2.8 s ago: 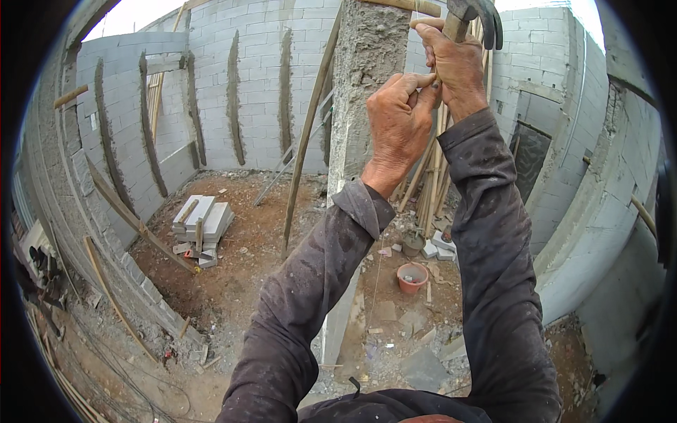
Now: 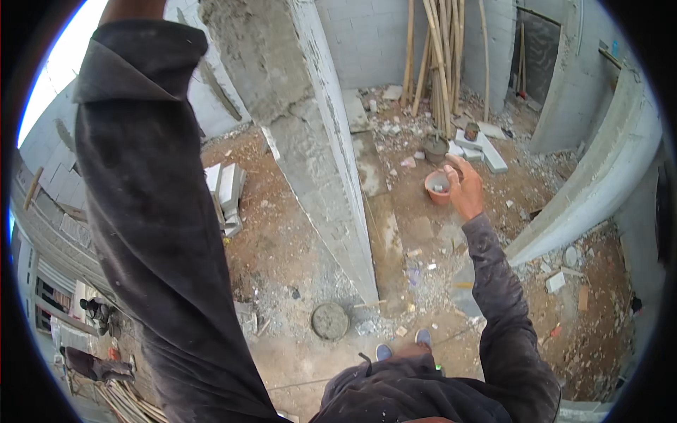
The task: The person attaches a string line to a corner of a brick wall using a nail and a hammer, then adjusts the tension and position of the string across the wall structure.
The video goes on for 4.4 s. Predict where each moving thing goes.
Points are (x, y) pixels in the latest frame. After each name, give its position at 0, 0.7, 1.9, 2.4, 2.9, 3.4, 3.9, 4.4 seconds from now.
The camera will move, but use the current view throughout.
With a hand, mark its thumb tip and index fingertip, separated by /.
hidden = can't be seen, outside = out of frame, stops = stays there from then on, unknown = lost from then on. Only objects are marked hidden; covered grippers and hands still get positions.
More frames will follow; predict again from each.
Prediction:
thin white string line: hidden outside hidden hidden hidden (420, 186) (419, 179) (418, 179)

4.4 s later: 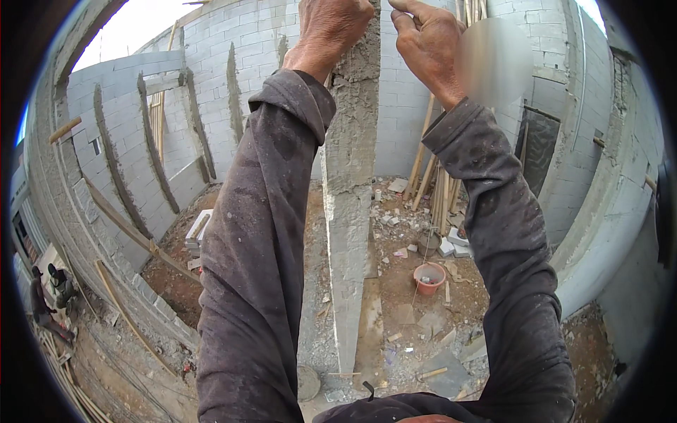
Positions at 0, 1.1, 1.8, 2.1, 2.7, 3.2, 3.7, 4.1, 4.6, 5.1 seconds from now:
thin white string line: (427, 243) (361, 372) (349, 390) (356, 384) (352, 373) stops
left hand: outside (345, 351)/(352, 350) (328, 371)/(332, 373) (342, 370)/(345, 372) (344, 372)/(346, 373) (352, 371)/(353, 371) (352, 368)/(353, 367) stops
right hand: (399, 10)/(395, 1) (383, 388)/(380, 391) (374, 408)/(373, 409) (366, 393)/(365, 394) (361, 375)/(362, 376) (357, 378)/(358, 378) (356, 376)/(356, 377) (360, 373)/(359, 373) (359, 372)/(357, 373) (356, 375)/(353, 376)

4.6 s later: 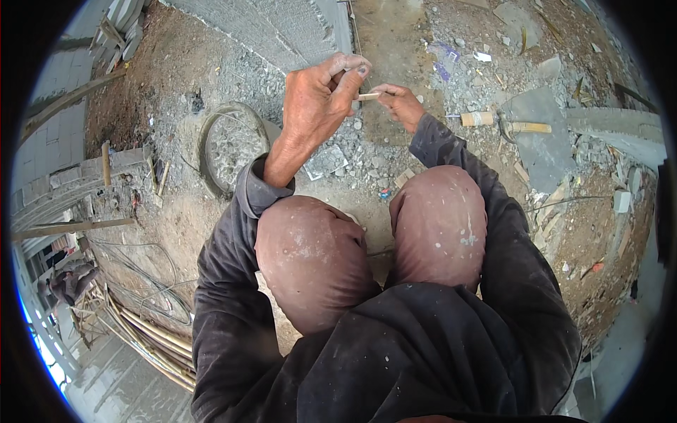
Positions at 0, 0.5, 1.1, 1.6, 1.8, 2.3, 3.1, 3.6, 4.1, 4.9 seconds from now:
thin white string line: (365, 82) (360, 84) (370, 65) (368, 61) (371, 57) (371, 60) (370, 63) (369, 66) (371, 59) (363, 60)
right hand: (376, 96)/(371, 97) (367, 105)/(362, 108) (367, 115)/(362, 118) (380, 89)/(378, 87) (375, 68)/(372, 65) (364, 92)/(364, 99) (380, 89)/(377, 89) (394, 129)/(386, 121) (385, 120)/(382, 116) (382, 94)/(377, 87)

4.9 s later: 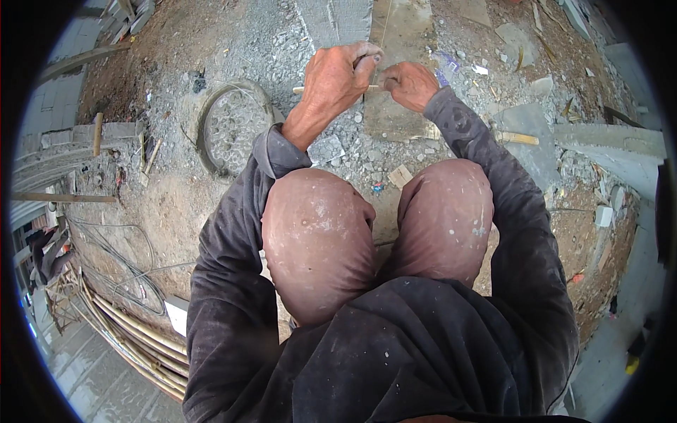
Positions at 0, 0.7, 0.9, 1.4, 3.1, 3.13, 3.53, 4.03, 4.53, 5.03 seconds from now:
claw hammer with wooden handle: (515, 137) (515, 137) (515, 137) (515, 137) (467, 131) (467, 132) (521, 145) hidden hidden hidden
wooden spool of white string: (474, 125) (474, 125) (474, 125) hidden (455, 154) (455, 154) (484, 151) (549, 243) (594, 112) hidden
thin white string line: (381, 53) (369, 82) (361, 76) (416, 100) (401, 136) (401, 136) (425, 124) (488, 145) (520, 54) outside
left hand: (374, 58)/(377, 51) (363, 86)/(370, 91) (358, 78)/(368, 82) (364, 91)/(369, 92) (364, 94)/(372, 97) (366, 94)/(373, 97) (351, 90)/(358, 93) (371, 66)/(374, 68) (356, 17)/(357, 20) (359, 59)/(363, 65)
right hand: (391, 88)/(386, 82) (376, 83)/(372, 81) (375, 81)/(371, 78) (460, 105)/(458, 103) (463, 136)/(474, 141) (465, 138)/(475, 143) (507, 140)/(507, 143) (615, 217)/(616, 206) unknown

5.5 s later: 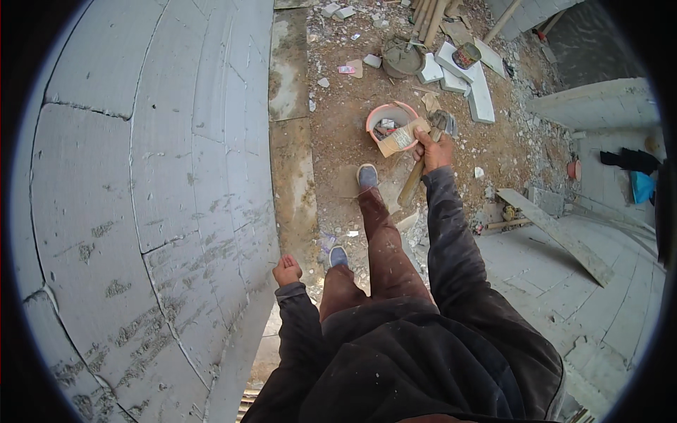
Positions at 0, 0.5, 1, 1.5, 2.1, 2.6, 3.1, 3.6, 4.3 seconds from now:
claw hammer with wooden handle: (423, 161) (415, 62) outside outside outside outside outside outside outside
wooden spool of white string: (402, 137) (392, 50) outside outside outside outside outside outside outside
thin white string line: (344, 206) (339, 113) (332, 54) (330, 20) outside outside outside outside (332, 2)
left hand: (277, 260)/(279, 257) (278, 238)/(281, 232) (270, 180)/(274, 176) (267, 121)/(270, 119) (276, 42)/(278, 44) (283, 10)/(285, 7) outside outside outside
right hand: (417, 129)/(421, 131) (399, 40)/(405, 44) outside outside outside outside outside outside outside

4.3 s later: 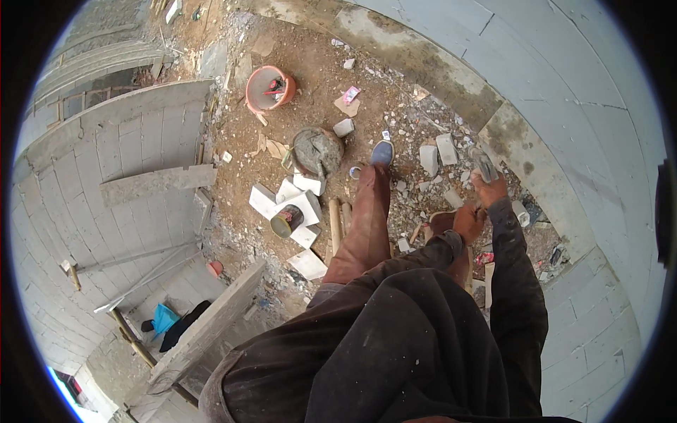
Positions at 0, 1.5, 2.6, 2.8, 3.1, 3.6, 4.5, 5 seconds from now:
claw hammer with wooden handle: (483, 174) (535, 210) (558, 207) (561, 218) (565, 223) (583, 230) (552, 227) (563, 247)
wooden spool of white string: (472, 186) hidden (550, 199) (554, 210) (559, 217) (577, 226) (548, 219) hidden
thin white string line: (402, 114) (400, 85) (501, 138) (508, 147) (523, 161) (552, 184) (549, 211) (561, 241)
orange plastic bucket with tools: (270, 90) (288, 89) (437, 122) (443, 122) (433, 116) (480, 144) (502, 171) (502, 171)
left hand: (484, 210)/(485, 212) (313, 99)/(309, 100) (440, 155)/(436, 153) (437, 145)/(436, 144) (431, 143)/(430, 143) (466, 171)/(464, 165) (550, 231)/(549, 229) (558, 254)/(555, 253)
right hand: (472, 174)/(473, 170) (533, 197)/(538, 202) (545, 201)/(547, 203) (549, 213)/(550, 214) (554, 217)/(556, 218) (571, 223)/(573, 222) (549, 232)/(550, 227) (561, 254)/(562, 248)

